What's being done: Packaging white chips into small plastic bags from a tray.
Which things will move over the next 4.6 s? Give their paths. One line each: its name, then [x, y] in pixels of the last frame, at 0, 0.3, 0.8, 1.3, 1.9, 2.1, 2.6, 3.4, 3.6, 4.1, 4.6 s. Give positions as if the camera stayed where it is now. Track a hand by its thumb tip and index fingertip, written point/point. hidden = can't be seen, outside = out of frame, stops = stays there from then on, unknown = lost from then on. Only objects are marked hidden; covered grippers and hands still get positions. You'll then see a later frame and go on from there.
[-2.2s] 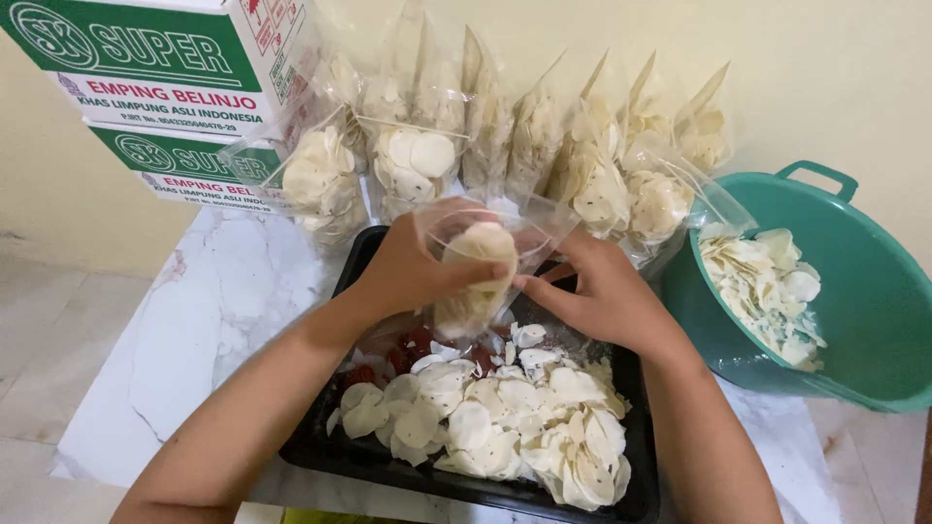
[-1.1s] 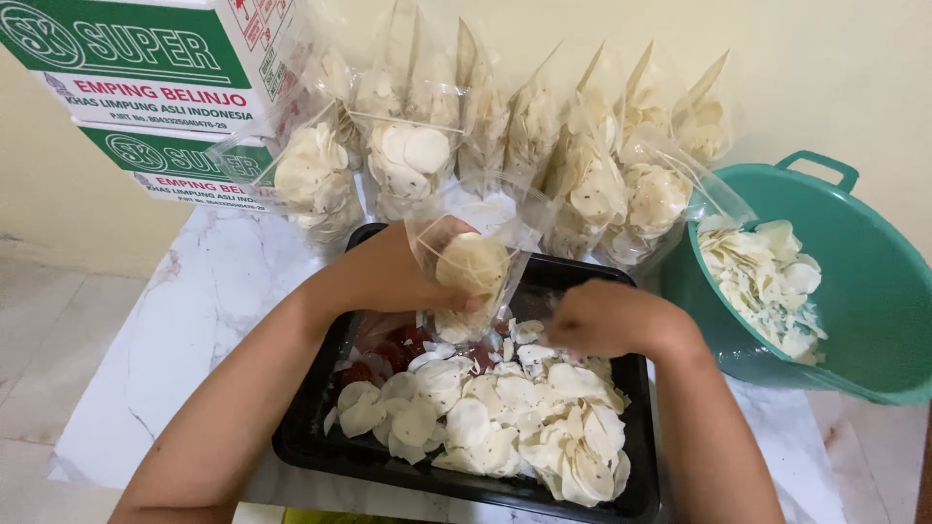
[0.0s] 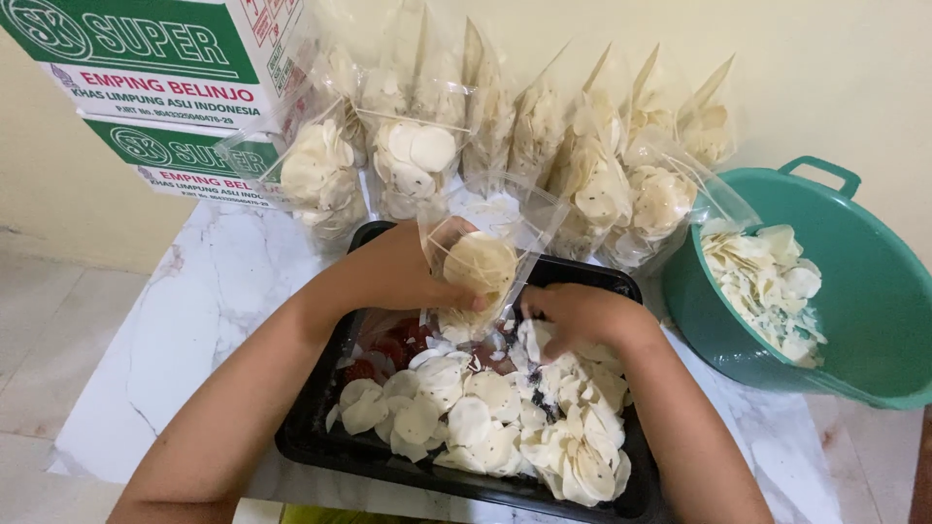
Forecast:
clear zip bag of chips: [479, 268] [480, 269] [487, 266] [495, 264] [509, 266] [510, 270] [514, 275] [514, 281] [518, 279] [505, 284] [469, 268]
handful of white chips: [536, 335] [541, 344] [555, 312] [628, 242] [581, 224] [563, 232] [529, 258] hidden hidden hidden hidden
left hand: [480, 309]/[477, 249] [472, 308]/[476, 249] [475, 312]/[484, 248] [477, 310]/[479, 267] [485, 313]/[494, 235] [482, 316]/[501, 237] [480, 323]/[518, 240] [485, 325]/[520, 235] [484, 321]/[522, 233] [480, 326]/[523, 234] [480, 282]/[480, 171]
right hand: [548, 365]/[530, 314] [550, 370]/[535, 340] [566, 326]/[548, 311] [642, 254]/[640, 212] [598, 236]/[597, 216] [588, 243]/[582, 214] [566, 282]/[556, 274] [558, 296]/[556, 290] [588, 283]/[587, 279] [545, 309]/[534, 300] [568, 255]/[590, 174]

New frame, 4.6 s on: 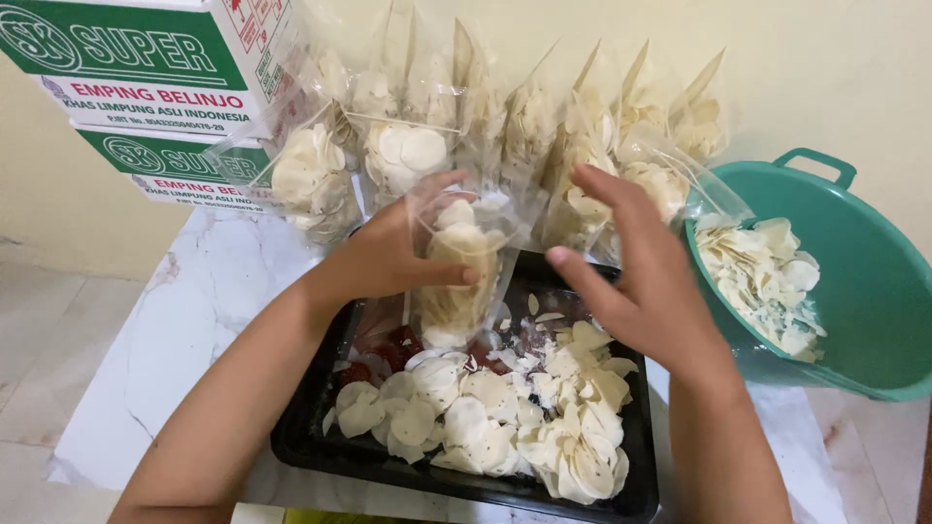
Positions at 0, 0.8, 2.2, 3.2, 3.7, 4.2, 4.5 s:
clear zip bag of chips: [460, 269] [468, 270] [475, 263] [476, 252] [480, 248] [475, 267] [472, 256]
left hand: [471, 284]/[471, 173] [477, 288]/[481, 177] [402, 249]/[405, 247] [418, 251]/[395, 259] [415, 253]/[402, 266] [420, 271]/[397, 282] [407, 262]/[393, 274]
right hand: [558, 255]/[578, 174] [534, 262]/[528, 211] [543, 250]/[549, 268] [546, 258]/[547, 259] [529, 262]/[546, 269] [523, 277]/[538, 292] [520, 270]/[542, 280]

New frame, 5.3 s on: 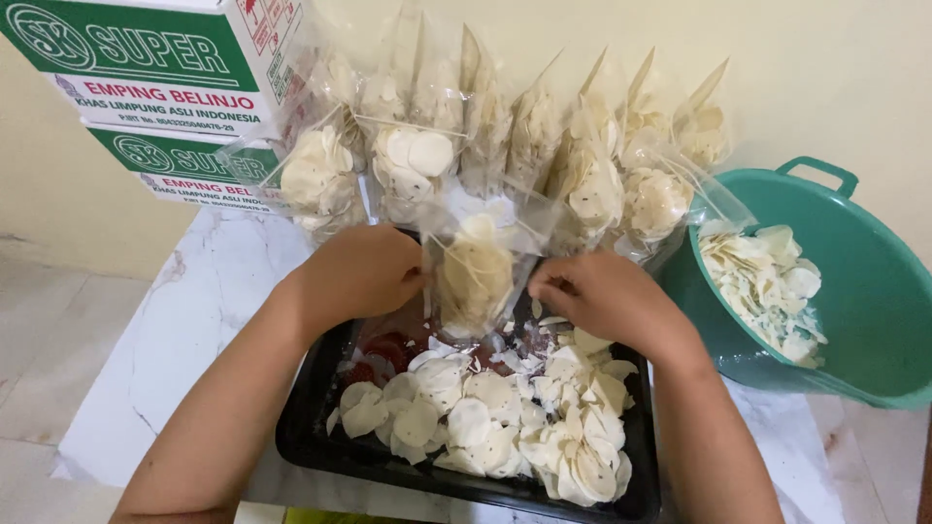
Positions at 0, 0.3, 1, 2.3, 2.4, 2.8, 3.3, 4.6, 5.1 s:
handful of white chips: hidden hidden [566, 310] [575, 240] [578, 228] [609, 212] hidden hidden hidden
handful of white chips: hidden hidden hidden hidden hidden hidden hidden [544, 317] [576, 262]
left hand: [420, 272]/[392, 288] [415, 265]/[384, 285] [357, 250]/[361, 242] [455, 297]/[430, 149] [478, 304]/[463, 139] [498, 314]/[505, 225] [501, 321]/[514, 237] [500, 288]/[487, 182] [480, 294]/[481, 219]
right hand: [540, 293]/[545, 305] [589, 337]/[597, 355] [569, 371]/[554, 283] [573, 246]/[575, 238] [583, 230]/[576, 225] [615, 224]/[643, 226] [529, 278]/[517, 241] [560, 336]/[542, 316] [575, 275]/[570, 253]

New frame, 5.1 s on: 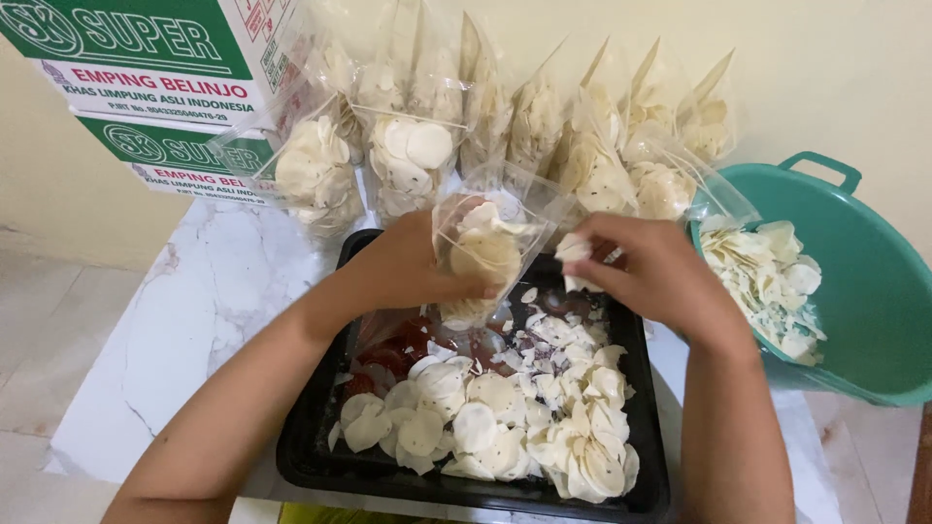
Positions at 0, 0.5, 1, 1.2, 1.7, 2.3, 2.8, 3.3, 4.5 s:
clear zip bag of chips: [484, 255] [507, 271] [510, 269] [506, 267] [474, 270] [479, 265] stops
handful of white chips: [577, 259] [591, 230] [534, 258] hidden hidden hidden hidden hidden hidden
left hand: [480, 292]/[481, 216] [498, 327]/[524, 226] [501, 328]/[524, 223] [491, 324]/[517, 230] [470, 310]/[492, 194] [481, 315]/[493, 228] [473, 324]/[481, 252] [469, 326]/[478, 261] [466, 323]/[471, 261]
right hand: [576, 272]/[571, 250] [583, 234]/[620, 218] [563, 258]/[541, 226] [571, 251]/[572, 203] [531, 264]/[532, 245] [559, 255]/[542, 246] [560, 323]/[589, 344] [580, 341]/[599, 357] [582, 310]/[573, 301]

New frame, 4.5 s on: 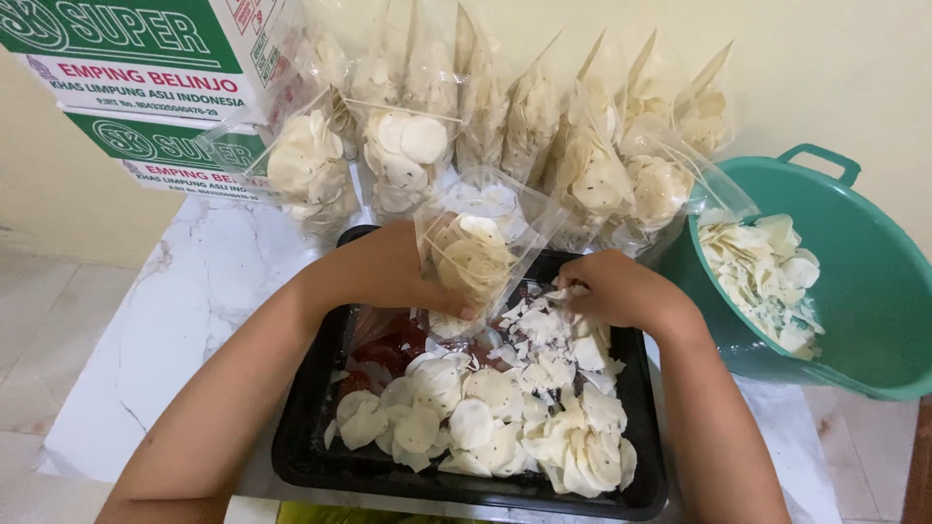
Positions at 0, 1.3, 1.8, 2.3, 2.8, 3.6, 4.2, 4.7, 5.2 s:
clear zip bag of chips: [473, 258] [472, 257] [484, 258] [507, 273] [515, 279] [488, 248] [485, 239] [480, 241] [472, 264]
handful of white chips: [565, 295] [540, 310] [623, 230] [596, 237] [575, 253] hidden hidden hidden hidden
left hand: [460, 318]/[464, 256] [455, 327]/[456, 264] [448, 308]/[467, 233] [478, 329]/[501, 233] [486, 341]/[498, 241] [464, 260]/[475, 204] [433, 214]/[418, 231] [499, 291]/[471, 182] [492, 279]/[480, 217]
right hand: [576, 304]/[568, 296] [542, 325]/[531, 314] [622, 221]/[630, 192] [600, 231]/[611, 214] [590, 241]/[584, 218] [562, 245]/[577, 173] [567, 218]/[561, 213] [538, 247]/[538, 260] [530, 258]/[523, 235]

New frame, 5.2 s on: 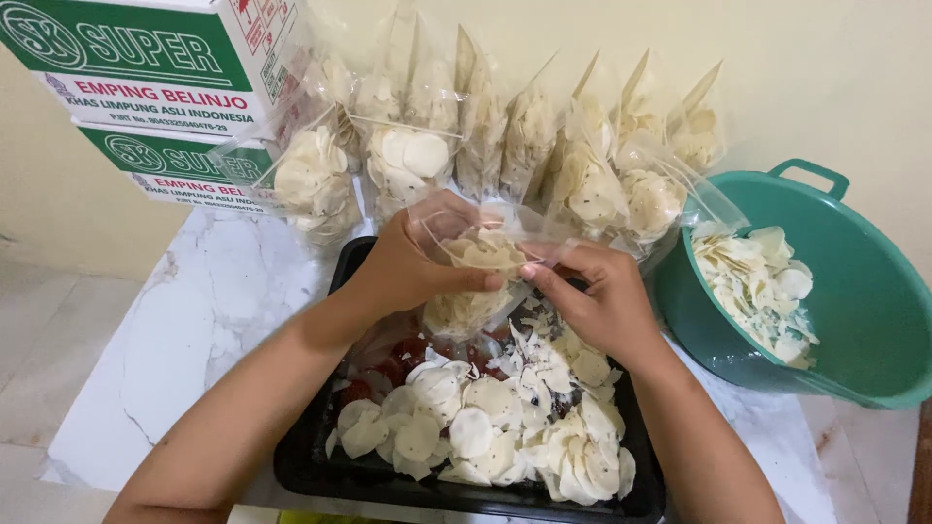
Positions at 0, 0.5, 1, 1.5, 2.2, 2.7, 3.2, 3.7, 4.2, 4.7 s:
clear zip bag of chips: [475, 274] [475, 268] [485, 260] [479, 275] [473, 276] [466, 291] [473, 294] [482, 278] stops
left hand: [495, 288]/[483, 228] [497, 298]/[494, 215] [513, 312]/[504, 206] [502, 307]/[501, 233] [497, 307]/[498, 242] [495, 282]/[497, 248] [495, 289]/[503, 247] [464, 228]/[492, 228] [463, 219]/[485, 220] [473, 225]/[483, 225]
right hand: [531, 268]/[524, 246] [542, 273]/[521, 248] [534, 259]/[526, 240] [537, 268]/[546, 290] [531, 276]/[544, 298] [535, 276]/[526, 254] [536, 265]/[532, 257] [556, 251]/[551, 247] stops

